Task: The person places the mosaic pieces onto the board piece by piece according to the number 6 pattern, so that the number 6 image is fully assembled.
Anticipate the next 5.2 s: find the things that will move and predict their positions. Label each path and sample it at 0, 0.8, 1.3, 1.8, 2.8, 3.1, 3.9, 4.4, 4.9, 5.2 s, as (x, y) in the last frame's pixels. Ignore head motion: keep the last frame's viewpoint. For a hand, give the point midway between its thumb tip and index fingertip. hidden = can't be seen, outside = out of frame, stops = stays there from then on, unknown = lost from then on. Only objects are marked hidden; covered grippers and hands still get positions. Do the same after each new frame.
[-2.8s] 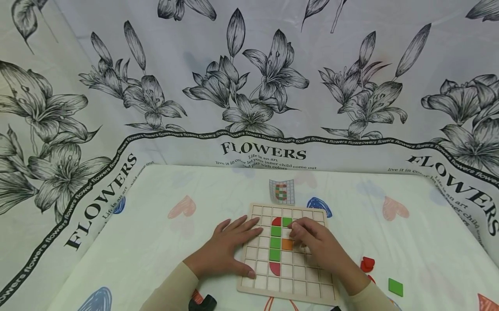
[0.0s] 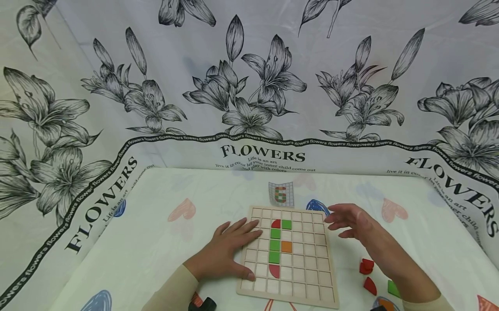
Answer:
green square mosaic tile: (393, 289) (393, 289) (393, 289) (393, 289) (398, 288) (396, 286) (384, 275) (369, 271) (349, 268) (333, 264)
right hand: (338, 212) (366, 232) (384, 252) (386, 277) (388, 288) (387, 286) (379, 272) (365, 269) (346, 266) (330, 262)

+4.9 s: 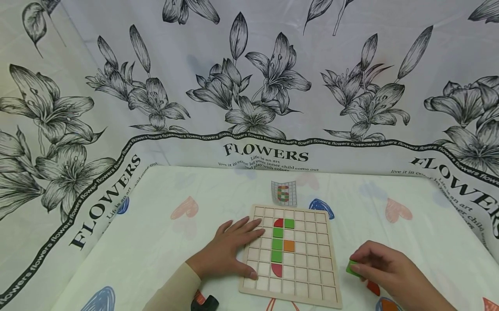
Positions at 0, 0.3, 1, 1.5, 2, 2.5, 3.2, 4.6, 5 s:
green square mosaic tile: (353, 268) (337, 263) (307, 255) (294, 254) (288, 266) (288, 271) stops
right hand: (349, 266) (334, 262) (302, 254) (290, 252) (282, 263) (283, 270) (280, 263) (312, 226) (328, 219)

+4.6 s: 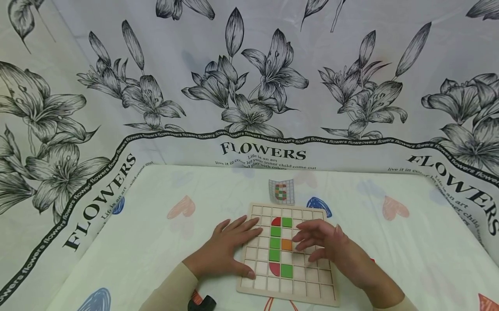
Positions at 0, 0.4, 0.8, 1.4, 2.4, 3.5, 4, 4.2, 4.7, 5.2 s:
orange square mosaic tile: (386, 303) (386, 303) (386, 303) (386, 303) (386, 303) (388, 305) (386, 306) (385, 306) (379, 299) (367, 286)
right hand: (310, 226) (326, 218) (342, 214) (356, 223) (372, 258) (390, 310) (384, 309) (382, 310) (373, 300) (361, 287)

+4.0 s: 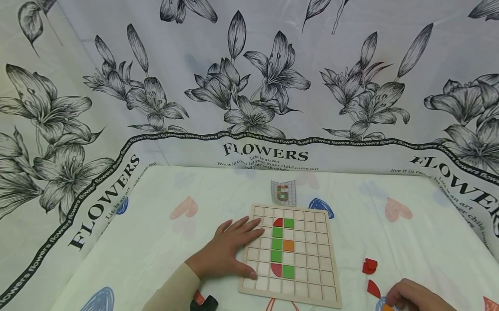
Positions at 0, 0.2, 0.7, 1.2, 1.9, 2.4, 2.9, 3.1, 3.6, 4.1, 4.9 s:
orange square mosaic tile: (388, 308) (387, 308) (382, 301) (369, 287) (345, 267) (330, 252) (316, 242) (311, 244) (303, 255) (301, 259) (301, 259)
right hand: (387, 310) outside (376, 301) (363, 288) (340, 266) (325, 250) (312, 241) (307, 243) (298, 252) (295, 257) (294, 248)

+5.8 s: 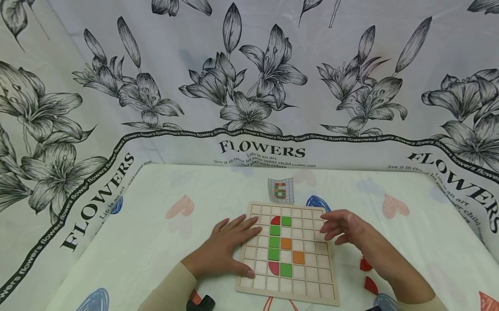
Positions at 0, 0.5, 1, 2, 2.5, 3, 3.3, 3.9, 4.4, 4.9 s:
red quarter-circle mosaic tile: (366, 262) (366, 262) (366, 262) (367, 256) (367, 240) (366, 226) (363, 225) (352, 220) (337, 223) (324, 221)
right hand: (330, 218) (351, 213) (359, 230) (361, 257) (361, 243) (356, 230) (353, 227) (346, 219) (332, 221) (318, 220)

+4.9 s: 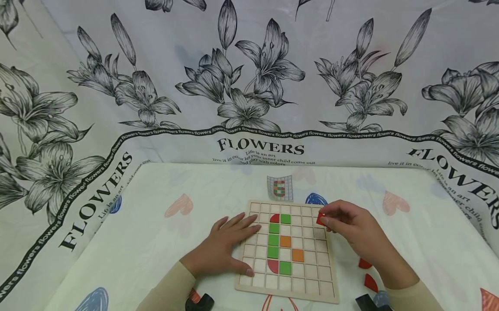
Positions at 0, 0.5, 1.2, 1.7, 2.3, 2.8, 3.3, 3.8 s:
red quarter-circle mosaic tile: (322, 219) (302, 216) (296, 220) stops
right hand: (316, 218) (296, 214) (290, 219) (292, 217) (295, 208) (305, 196) (319, 194) (336, 208)

